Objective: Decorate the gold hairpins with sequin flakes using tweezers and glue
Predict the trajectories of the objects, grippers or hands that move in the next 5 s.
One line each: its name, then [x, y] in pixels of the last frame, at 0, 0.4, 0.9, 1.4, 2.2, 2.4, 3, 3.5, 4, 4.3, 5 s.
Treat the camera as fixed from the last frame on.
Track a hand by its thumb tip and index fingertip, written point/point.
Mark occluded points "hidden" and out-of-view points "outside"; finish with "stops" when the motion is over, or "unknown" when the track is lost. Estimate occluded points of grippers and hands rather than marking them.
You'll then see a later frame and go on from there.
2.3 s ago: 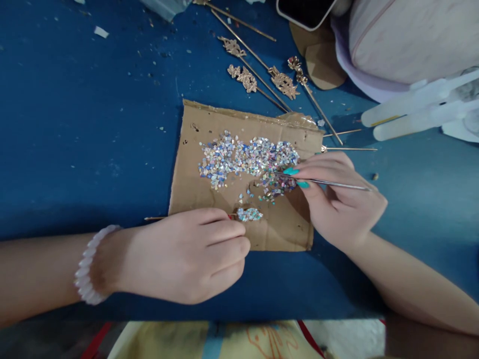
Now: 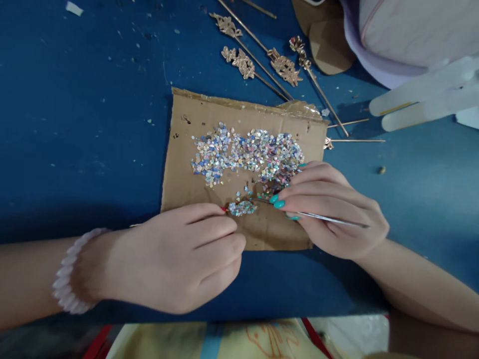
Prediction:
metal tweezers: [313, 215] [318, 214] [325, 208] [323, 212] [313, 220] [313, 222] [312, 223] [313, 225] [318, 221] [318, 214] [323, 226]
sequin-covered gold hairpin: [241, 208] [243, 210] [248, 210] [246, 206] [247, 217] [248, 216] [249, 217] [249, 217] [249, 217] [248, 218] [248, 214]
left hand: [226, 261]/[235, 259] [229, 261]/[235, 259] [217, 230]/[235, 222] [223, 217]/[228, 213] [224, 223]/[234, 217] [226, 223]/[236, 217] [224, 222]/[235, 216] [224, 222]/[235, 216] [227, 224]/[234, 218] [225, 224]/[233, 220] [221, 224]/[235, 218]
right hand: [285, 207]/[280, 211] [293, 210]/[285, 214] [299, 206]/[291, 211] [299, 208]/[290, 218] [288, 218]/[282, 221] [289, 218]/[281, 223] [288, 223]/[281, 224] [290, 224]/[281, 225] [293, 217]/[285, 221] [294, 208]/[286, 214] [293, 216]/[286, 220]

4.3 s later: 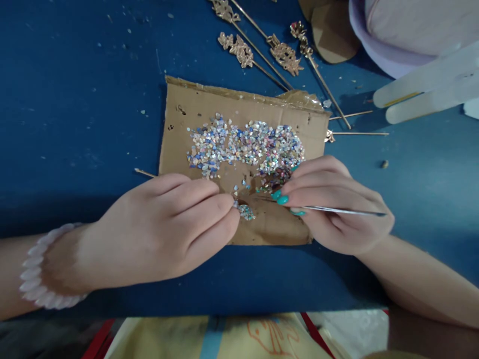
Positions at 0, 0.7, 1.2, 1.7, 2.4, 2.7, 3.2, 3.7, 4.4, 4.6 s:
metal tweezers: [317, 207] [323, 219] [323, 216] [323, 215] [322, 217] [327, 216] [321, 221] [323, 220] [321, 211] [320, 213]
left hand: [222, 218]/[230, 215] [218, 218]/[232, 212] [220, 217]/[232, 211] [217, 217]/[233, 210] [213, 219]/[231, 212] [214, 216]/[232, 213] [213, 218]/[231, 213] [213, 218]/[229, 214] [208, 220]/[232, 214] [206, 222]/[230, 215]
right hand: [293, 202]/[284, 207] [291, 210]/[285, 213] [294, 207]/[285, 212] [292, 207]/[286, 211] [288, 208]/[284, 214] [294, 208]/[286, 213] [288, 211]/[286, 218] [292, 210]/[285, 218] [291, 209]/[285, 208] [288, 211]/[284, 211]

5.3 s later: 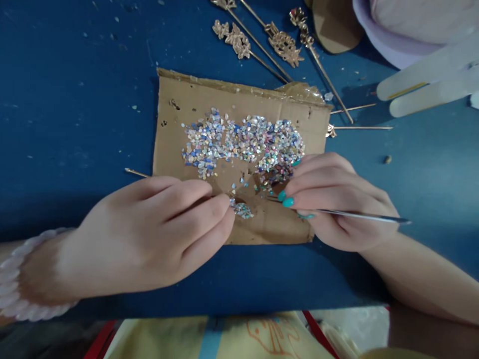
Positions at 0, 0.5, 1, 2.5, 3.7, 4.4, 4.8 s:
metal tweezers: [334, 211] [331, 214] [329, 213] [329, 217] [332, 219] [330, 215] [325, 217]
left hand: [202, 216]/[230, 212] [203, 218]/[231, 212] [204, 216]/[231, 211] [204, 217]/[229, 211] [207, 216]/[228, 211] [214, 220]/[232, 213] [219, 219]/[230, 213]
right hand: [301, 206]/[290, 211] [298, 209]/[292, 211] [294, 210]/[287, 211] [293, 210]/[290, 213] [289, 211]/[285, 218] stops

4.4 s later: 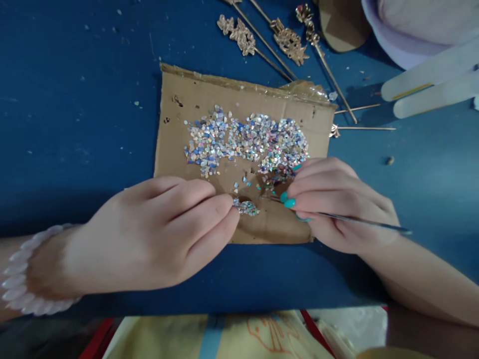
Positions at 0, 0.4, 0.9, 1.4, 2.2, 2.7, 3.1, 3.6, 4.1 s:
metal tweezers: [334, 215] [328, 218] [323, 220] [327, 219] [329, 214] [336, 218] [329, 205] [321, 218] [323, 220]
left hand: [216, 218]/[234, 212] [222, 218]/[232, 212] [221, 218]/[231, 211] [223, 221]/[234, 214] [223, 221]/[233, 213] [220, 224]/[234, 216] [218, 225]/[235, 216] [220, 227]/[231, 218] [218, 216]/[235, 209]
right hand: [292, 210]/[291, 209] [292, 210]/[288, 212] [288, 214]/[286, 218] [293, 211]/[288, 214] [294, 208]/[290, 213] [298, 217]/[290, 220] [294, 202]/[288, 207] [288, 210]/[286, 214] [287, 213]/[285, 218]

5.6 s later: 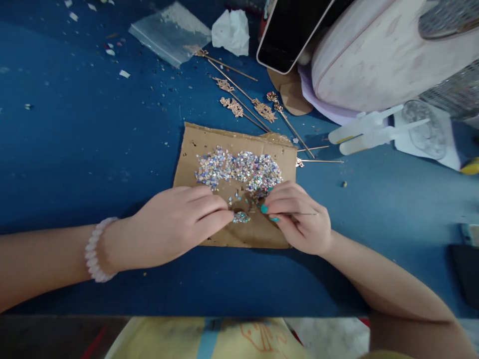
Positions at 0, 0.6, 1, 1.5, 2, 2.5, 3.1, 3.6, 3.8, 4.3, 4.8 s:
metal tweezers: [286, 212] [286, 215] [286, 216] [285, 220] [288, 220] [289, 226] [284, 214] [284, 215] [282, 215] [282, 212] [284, 211]
left hand: [216, 221]/[230, 218] [216, 222]/[230, 219] [215, 223]/[227, 220] [217, 222]/[226, 220] [218, 221]/[225, 220] [219, 222]/[224, 221] [218, 222]/[225, 221] [218, 221]/[225, 220] [219, 223]/[224, 222] stops
right hand: [272, 214]/[265, 216] [268, 214]/[264, 217] [269, 214]/[264, 217] [266, 216]/[264, 219] [270, 216]/[266, 220] [270, 223]/[267, 226] [266, 215]/[263, 215] stops

